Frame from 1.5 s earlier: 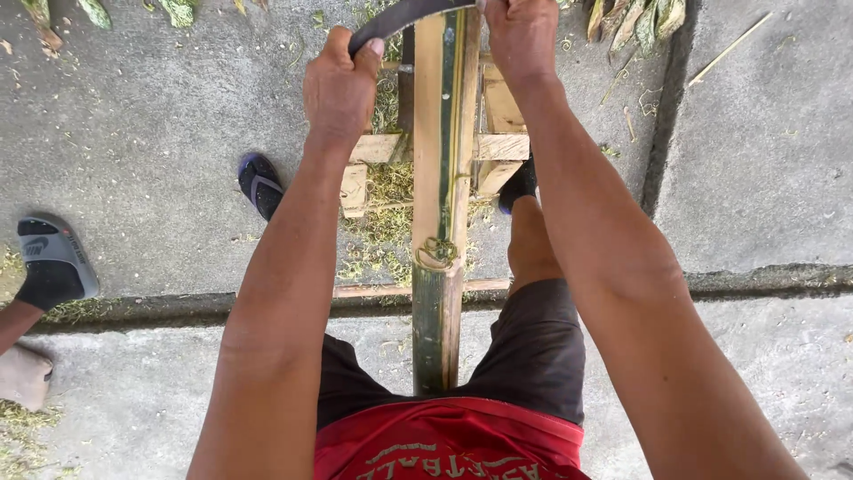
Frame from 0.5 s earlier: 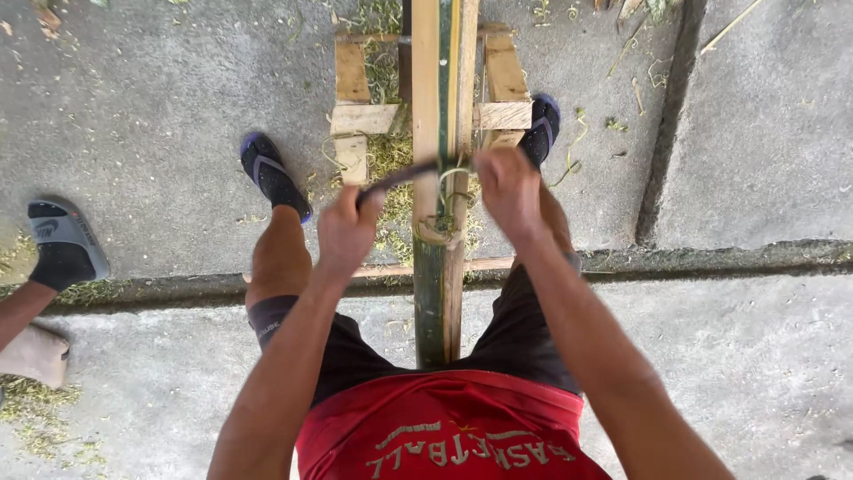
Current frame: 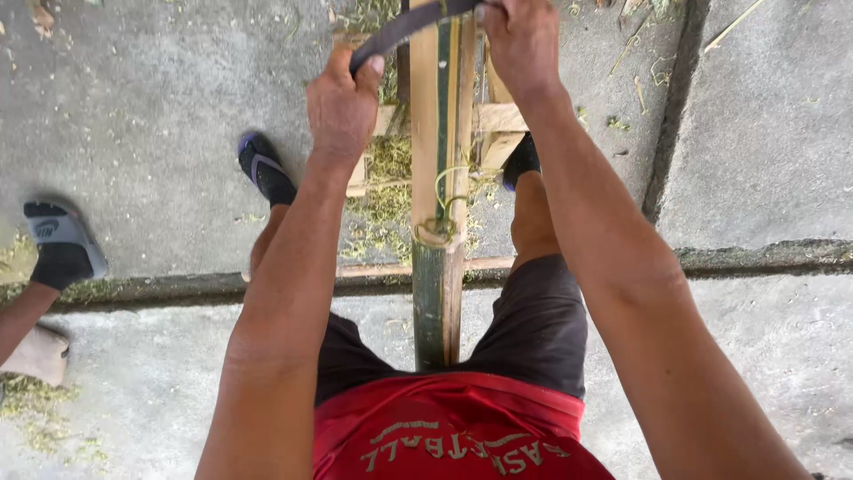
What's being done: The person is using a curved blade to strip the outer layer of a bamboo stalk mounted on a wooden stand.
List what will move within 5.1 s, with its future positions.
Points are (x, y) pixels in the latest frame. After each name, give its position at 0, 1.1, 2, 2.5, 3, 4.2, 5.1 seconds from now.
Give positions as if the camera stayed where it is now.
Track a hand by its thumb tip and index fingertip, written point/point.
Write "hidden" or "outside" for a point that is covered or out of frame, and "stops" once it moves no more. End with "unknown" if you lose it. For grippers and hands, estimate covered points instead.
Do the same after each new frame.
curved dark metal blade: (412, 20) (415, 23) (430, 134) outside (405, 19) outside (418, 51)
left hand: (378, 57)/(368, 70) (382, 59)/(370, 71) (391, 162)/(382, 169) (368, 11)/(363, 24) (378, 56)/(367, 61) (377, 20)/(364, 26) (381, 87)/(374, 95)

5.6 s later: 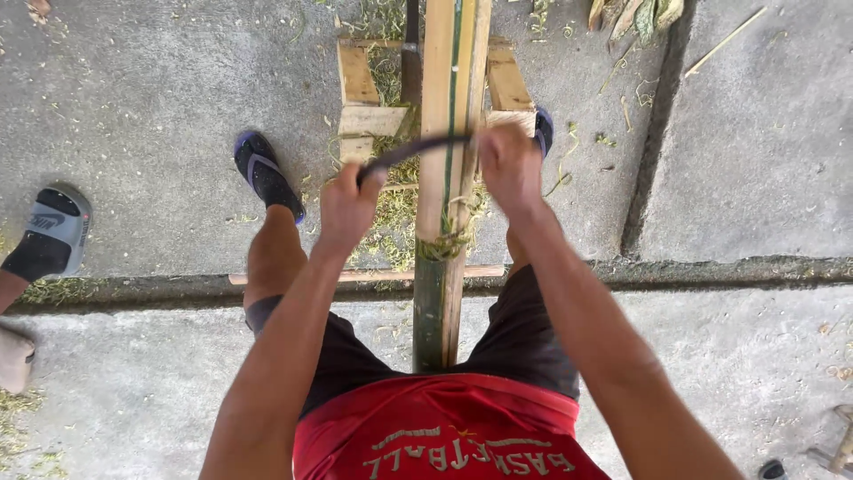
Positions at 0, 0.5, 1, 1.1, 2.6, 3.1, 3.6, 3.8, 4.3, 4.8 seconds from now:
curved dark metal blade: (417, 145) (412, 47) (402, 214) (403, 205) (417, 94) (409, 71) (401, 48) (421, 94) (415, 89) (412, 66)
left hand: (382, 172)/(370, 180) (385, 76)/(371, 80) (376, 236)/(364, 240) (375, 225)/(361, 229) (381, 125)/(367, 136) (386, 15)/(381, 20) (383, 67)/(377, 65) (386, 120)/(381, 129) (380, 115)/(373, 124) (377, 98)/(368, 103)

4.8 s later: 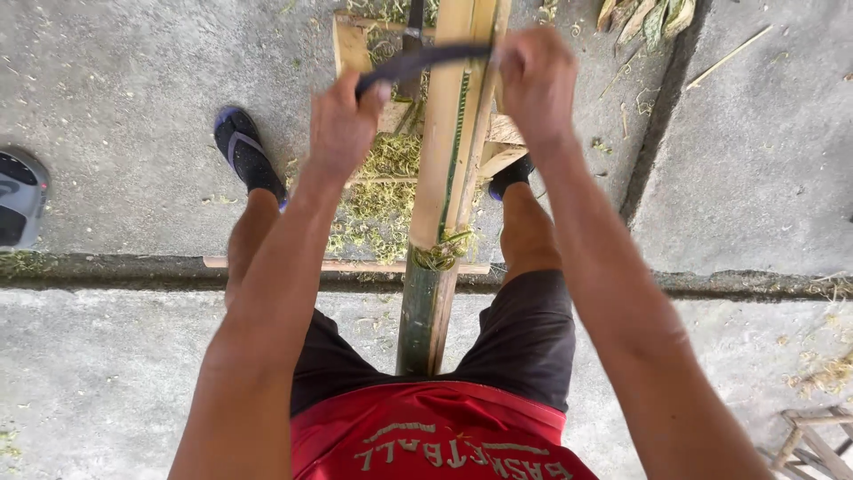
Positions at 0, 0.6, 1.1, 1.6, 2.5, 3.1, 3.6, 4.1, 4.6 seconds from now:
curved dark metal blade: (425, 57) outside (440, 104) (441, 30) (443, 45) (452, 18) (430, 105) (428, 83) (449, 58)
left hand: (385, 88)/(374, 92) outside (403, 119)/(392, 123) (403, 38)/(391, 44) (406, 76)/(395, 86) (411, 62)/(395, 68) (399, 124)/(389, 137) (401, 121)/(392, 131) (413, 81)/(399, 82)

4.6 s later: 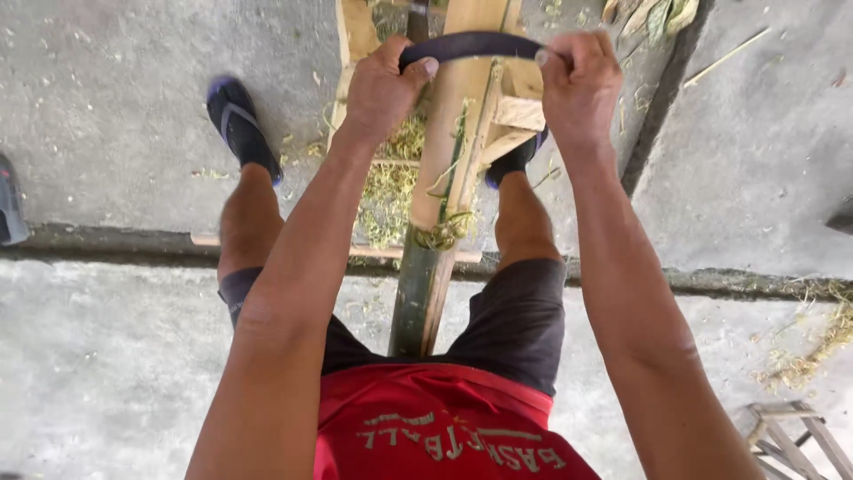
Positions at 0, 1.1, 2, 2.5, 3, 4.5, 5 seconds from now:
curved dark metal blade: (469, 43) (418, 82) (412, 164) (429, 60) (412, 147) (399, 203) (404, 197)
left hand: (431, 64)/(416, 64) (391, 121)/(385, 132) (380, 189)/(365, 193) (390, 109)/(380, 117) (378, 165)/(365, 174) (368, 213)/(358, 218) (370, 212)/(357, 216)
right hand: (553, 56)/(551, 61) (482, 57)/(484, 55) (471, 162)/(475, 164) (507, 67)/(504, 76) (483, 137)/(482, 148) (464, 190)/(460, 189) (474, 188)/(471, 189)

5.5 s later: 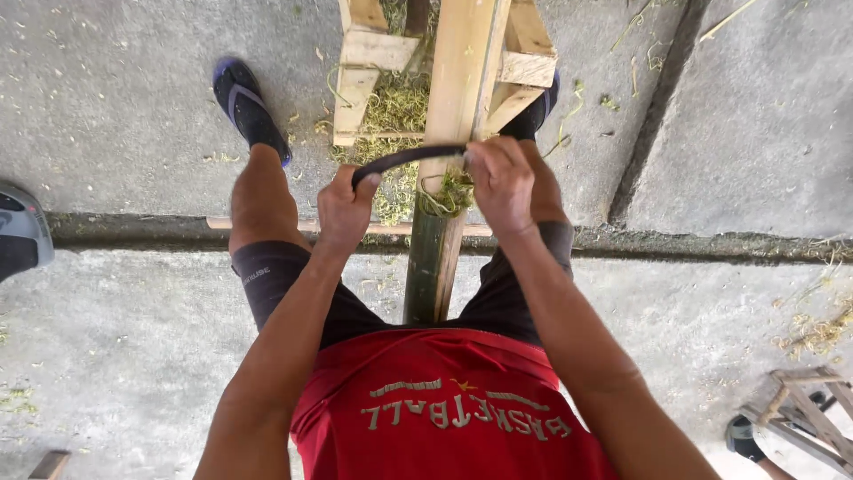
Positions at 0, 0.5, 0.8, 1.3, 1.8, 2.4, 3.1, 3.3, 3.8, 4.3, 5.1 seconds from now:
curved dark metal blade: (411, 153) (427, 8) (428, 126) (431, 197) (425, 122) (463, 128) (486, 161) (479, 153) (484, 176) (482, 150) (483, 164)
left hand: (378, 178)/(366, 182) (410, 42)/(401, 44) (397, 151)/(386, 155) (412, 215)/(400, 215) (387, 160)/(381, 164) (433, 169)/(419, 172) (437, 166)/(426, 165) (438, 178)/(427, 177) (441, 184)/(427, 181) (433, 165)/(426, 170) (437, 178)/(431, 181)
right hand: (472, 151)/(473, 146) outside/(542, 3) (497, 115)/(489, 120) (454, 209)/(459, 192) (449, 227)/(497, 195) (419, 244)/(482, 218) (416, 243)/(478, 217) (417, 244)/(470, 217) (419, 247)/(477, 217) (419, 253)/(478, 223) (420, 254)/(481, 229)

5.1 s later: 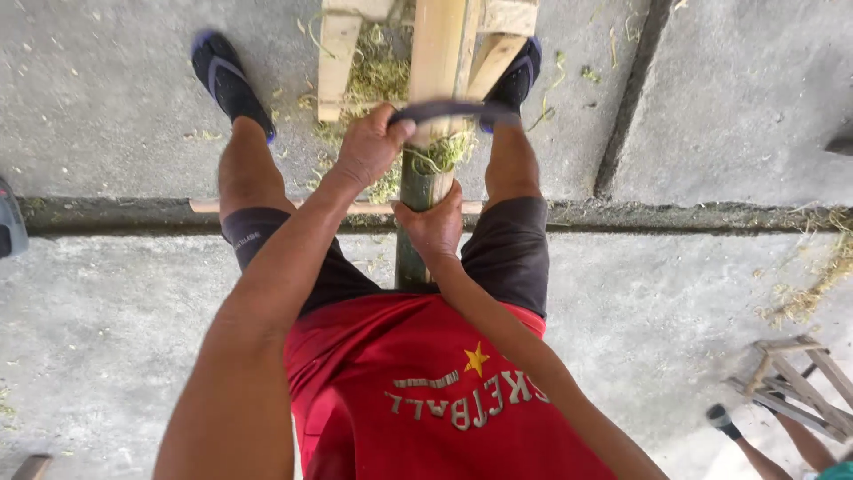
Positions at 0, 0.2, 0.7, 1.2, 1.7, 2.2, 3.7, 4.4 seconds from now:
curved dark metal blade: (453, 108) (442, 76) (442, 118) (449, 129) (452, 116) (439, 74) (455, 119) (459, 126)

